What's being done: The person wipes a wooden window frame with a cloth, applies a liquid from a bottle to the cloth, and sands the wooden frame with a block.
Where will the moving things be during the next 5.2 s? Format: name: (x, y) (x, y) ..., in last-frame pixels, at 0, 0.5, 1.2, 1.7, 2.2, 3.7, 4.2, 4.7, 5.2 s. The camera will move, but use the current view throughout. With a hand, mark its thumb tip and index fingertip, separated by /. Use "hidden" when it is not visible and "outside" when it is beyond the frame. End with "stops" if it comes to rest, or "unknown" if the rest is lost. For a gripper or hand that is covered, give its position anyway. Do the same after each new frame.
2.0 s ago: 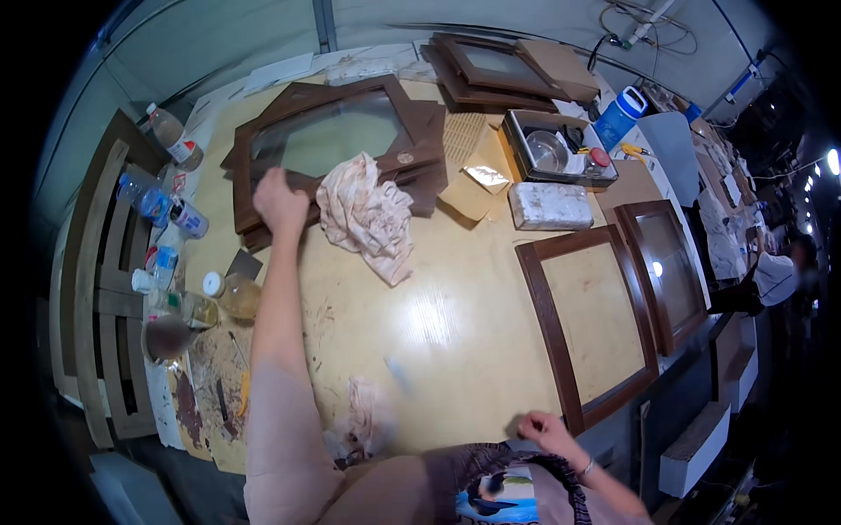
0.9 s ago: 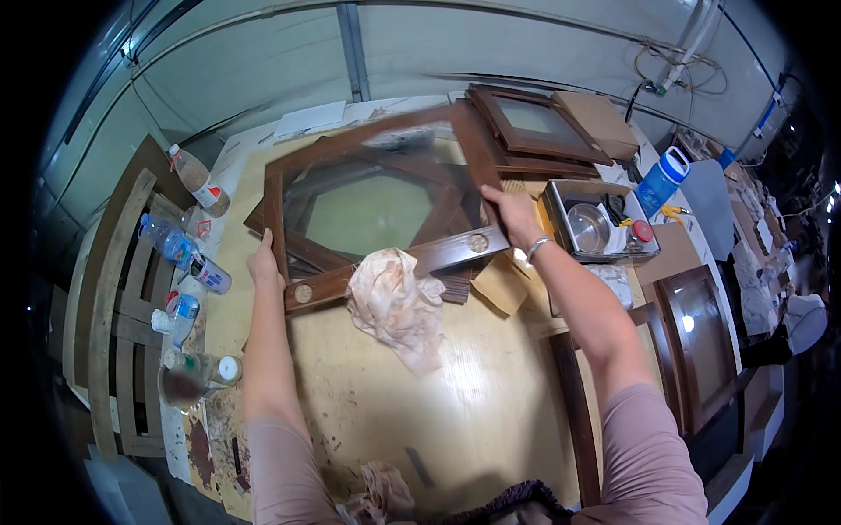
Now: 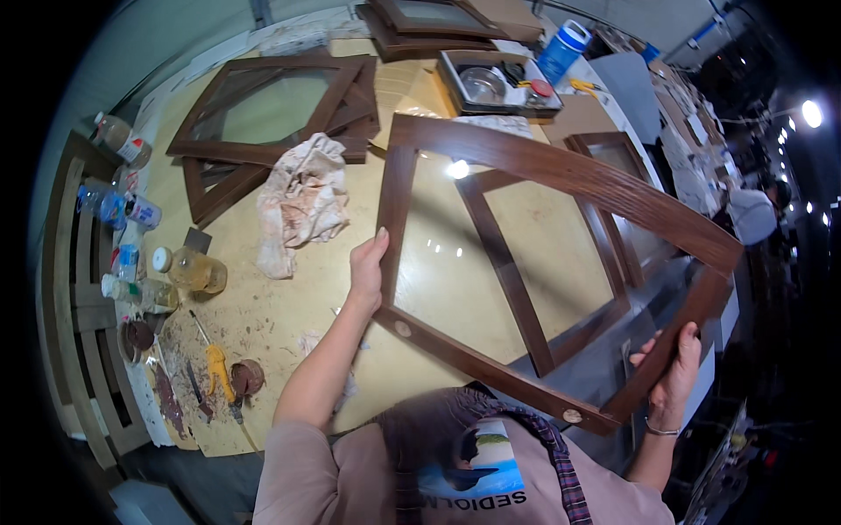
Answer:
wooden frame with glass pane: (539, 262) (549, 290) (559, 298) (575, 282) (572, 289) (532, 295) (531, 302) stops
stained white cloth: (302, 199) (308, 190) (533, 203) (493, 337) (508, 321) (340, 283) (367, 278) (349, 252) (349, 252)
left hand: (385, 228)/(398, 243) (317, 211)/(307, 195) (517, 199)/(523, 182) (479, 341)/(499, 341) (508, 346)/(534, 339) (351, 271)/(350, 266) (368, 262)/(362, 240) (390, 277)/(381, 270) (377, 270)/(377, 260)
right hand: (697, 322)/(668, 331) (681, 333)/(650, 348) (681, 320)/(647, 326) (701, 285)/(651, 286) (686, 269)/(649, 274) (678, 308)/(642, 322) (668, 340)/(635, 348) (671, 351)/(638, 358) (672, 350)/(638, 355)

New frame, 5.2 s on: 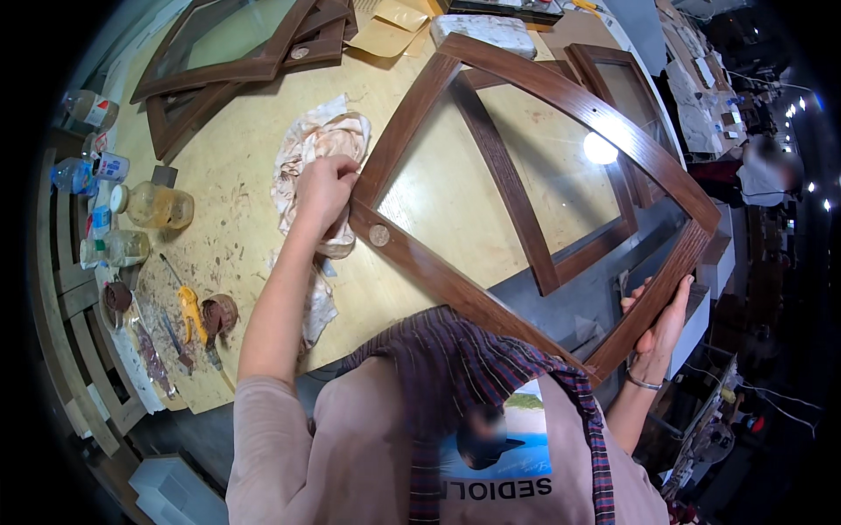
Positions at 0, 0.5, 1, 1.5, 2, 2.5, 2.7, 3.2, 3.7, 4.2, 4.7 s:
wooden frame with glass pane: (532, 203) (545, 205) (537, 182) (533, 149) (527, 155) (499, 160) (489, 173) (464, 222) (529, 189) (589, 202) (581, 191)
stained white cloth: (319, 157) (554, 89) (750, 147) (636, 263) (541, 284) (285, 146) (299, 153) (301, 112) (277, 124) (455, 60) (439, 157)
left hand: (353, 177)/(353, 166) (527, 142)/(566, 115) (697, 191)/(735, 188) (598, 293)/(645, 296) (512, 321)/(534, 316) (293, 122)/(295, 107) (265, 78)/(300, 78) (273, 102)/(289, 121) (302, 147)/(287, 131) (432, 122)/(437, 74) (450, 186)/(460, 181)
right hand: (692, 275)/(654, 277) (705, 286)/(667, 280) (720, 277)/(673, 250) (715, 203)/(672, 198) (695, 167)/(654, 171) (671, 264)/(660, 260) (639, 315)/(640, 312) (623, 315)/(636, 303) (636, 323)/(647, 325) (691, 292)/(677, 292) (687, 281)/(675, 285)

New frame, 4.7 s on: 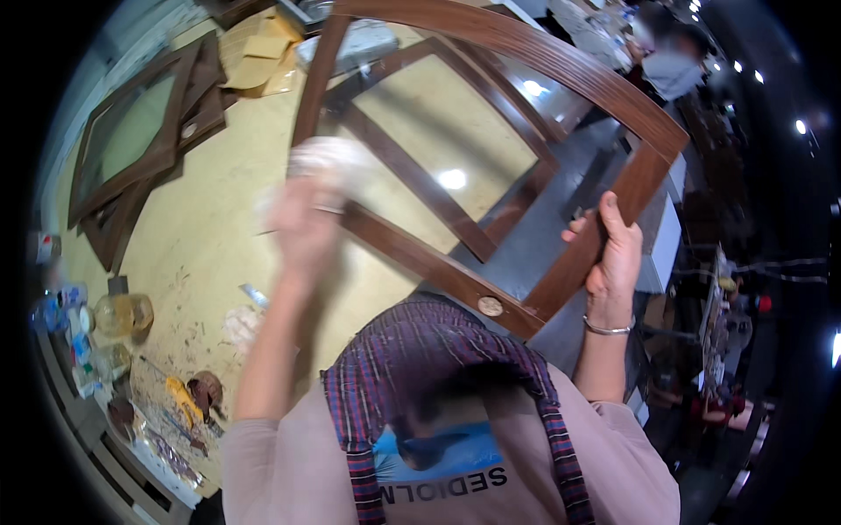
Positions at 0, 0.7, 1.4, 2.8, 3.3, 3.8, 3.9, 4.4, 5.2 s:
wooden frame with glass pane: (473, 151) (429, 181) (357, 205) (312, 216) stops
stained white cloth: (319, 177) (220, 200) (241, 234) (356, 317) (349, 351) (295, 384) (292, 391) (279, 391) (277, 368)
stained white cloth: (244, 331) (244, 331) (244, 331) (263, 342) (127, 260) (133, 256) stops
white-capped bottle of yellow liquid: (121, 315) (121, 315) (121, 315) (121, 315) (121, 315) (121, 315) (121, 315) (107, 298) (243, 302)
left hand: (339, 198)/(347, 190) (215, 216)/(208, 207) (257, 251)/(258, 230) (270, 353)/(243, 343) (177, 313)/(152, 298) (275, 400)/(266, 378) (270, 412)/(260, 389) (255, 402)/(240, 377) (243, 366)/(239, 342)
right hand: (607, 191)/(599, 200) (569, 194)/(562, 205) (450, 184)/(447, 201) (393, 248)/(378, 259) (371, 303)/(349, 316) (244, 348)/(248, 345) (225, 361)/(219, 348) (119, 331)/(104, 284) (261, 287)/(232, 292)

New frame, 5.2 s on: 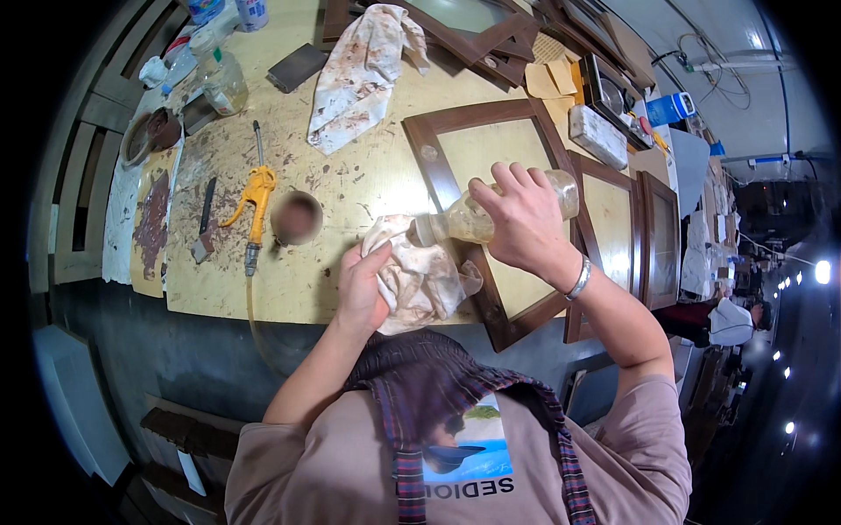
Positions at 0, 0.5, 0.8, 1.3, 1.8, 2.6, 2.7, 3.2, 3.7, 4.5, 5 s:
wooden frame with glass pane: (506, 217) (506, 217) (506, 217) (506, 217) (493, 219) (512, 231) (516, 227) (543, 229) (566, 238) (586, 252) (591, 233)
stained white cloth: (418, 276) (415, 272) (411, 286) (383, 288) (414, 297) (408, 255) (431, 291) (436, 266) (405, 249) (429, 156) (401, 172)
white-capped bottle of yellow liquid: (493, 213) (470, 187) (330, 83) (268, 90) stops
left hand: (389, 243)/(404, 225) (382, 249)/(396, 229) (369, 273)/(380, 252) (360, 260)/(368, 242) (489, 337)/(513, 334) (490, 299)/(507, 292) (516, 324)/(534, 317) (516, 295)/(529, 285) (470, 222)/(465, 208) (464, 89)/(480, 93) (459, 123)/(465, 116)
right hand: (503, 219)/(484, 197) (475, 200)/(460, 159) (318, 128)/(330, 65) (448, 146)/(466, 119) (551, 302)/(546, 308) (573, 284)/(570, 281) (584, 275)/(578, 277) (619, 264)/(614, 268) (654, 284)/(652, 283) (665, 322)/(659, 323) (667, 316)/(661, 316)

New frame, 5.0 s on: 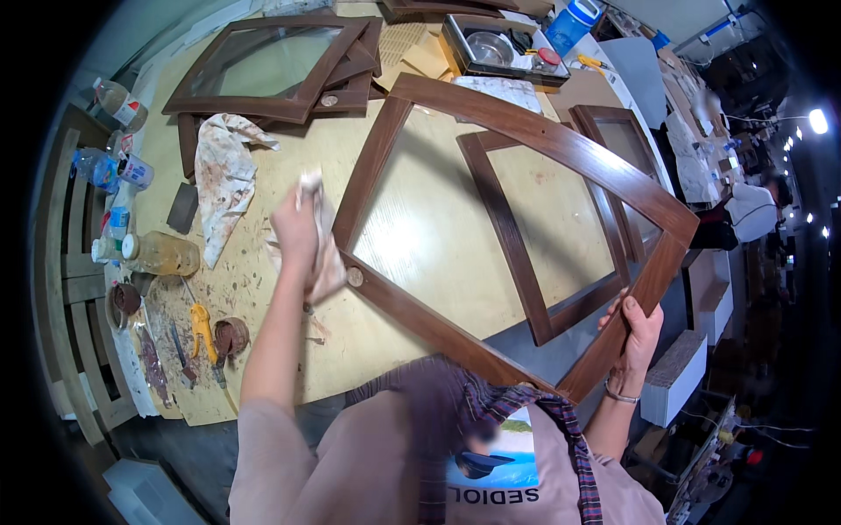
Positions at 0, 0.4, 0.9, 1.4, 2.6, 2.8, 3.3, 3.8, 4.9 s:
wooden frame with glass pane: (506, 223) (516, 233) (509, 238) (541, 244) (542, 263) (537, 253) (506, 227) (466, 214) (575, 238)
stained white cloth: (313, 243) (364, 169) (625, 122) (405, 79) (261, 110) (261, 125) (367, 184) (291, 270) (291, 270)
small gray sanding block: (187, 375) (187, 375) (187, 375) (187, 375) (187, 375) (187, 375) (187, 375) (187, 375) (693, 261)
left hand: (307, 193)/(314, 179) (349, 176)/(351, 145) (661, 231)/(714, 223) (425, 106)/(454, 76) (261, 88)/(263, 89) (247, 83)/(257, 77) (432, 187)/(419, 152) (169, 363)/(166, 362) (679, 260)/(727, 251)
right hand: (630, 294)/(626, 292) (628, 301)/(625, 292) (627, 306)/(630, 290) (623, 319)/(626, 303) (614, 339)/(620, 327) (613, 328)/(621, 313) (620, 308)/(628, 291) (646, 277)/(646, 270) (620, 297)/(626, 270)

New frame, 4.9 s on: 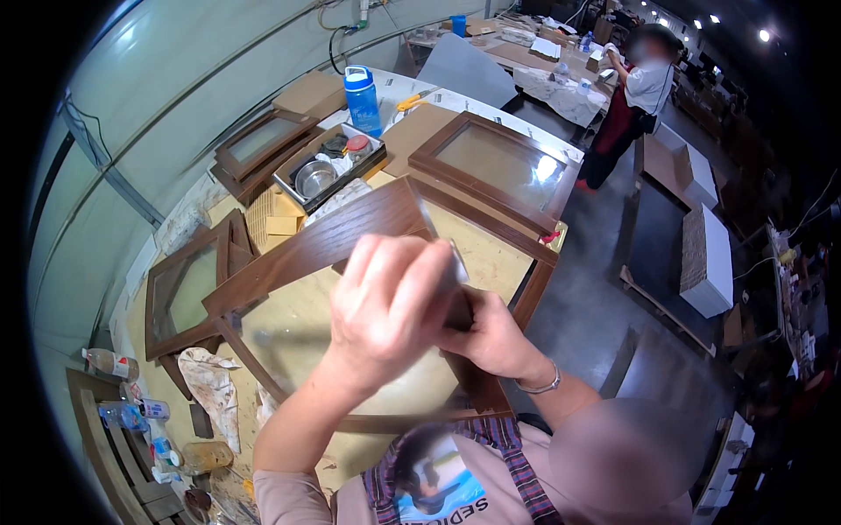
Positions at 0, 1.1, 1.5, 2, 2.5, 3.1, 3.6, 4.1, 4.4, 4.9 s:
wooden frame with glass pane: (348, 328) (381, 339) (383, 340) (365, 344) (353, 331) (364, 327) (371, 338) (375, 345) (372, 345) (366, 336)
stained white cloth: (285, 426) (285, 426) (285, 426) (285, 426) (285, 426) (289, 277) (439, 198) (410, 228) (427, 191) (326, 188)
small gray sanding block: (449, 262) (432, 265) (446, 251) (241, 333) hidden hidden hidden hidden hidden hidden
left hand: (434, 274)/(441, 238) (430, 267)/(440, 232) (437, 263)/(467, 235) (250, 348)/(226, 322) (244, 489)/(226, 489) (327, 361)/(315, 331) (457, 232)/(456, 160) (443, 271)/(441, 182) (450, 171)/(430, 141) (344, 180)/(326, 144)
right hand: (430, 333)/(425, 308) (440, 343)/(437, 323) (444, 350)/(440, 321) (451, 327)/(450, 320) (463, 296)/(472, 282) (444, 327)/(445, 302) (451, 334)/(451, 317) (446, 332)/(447, 315) (446, 333)/(448, 313) (454, 331)/(454, 313)

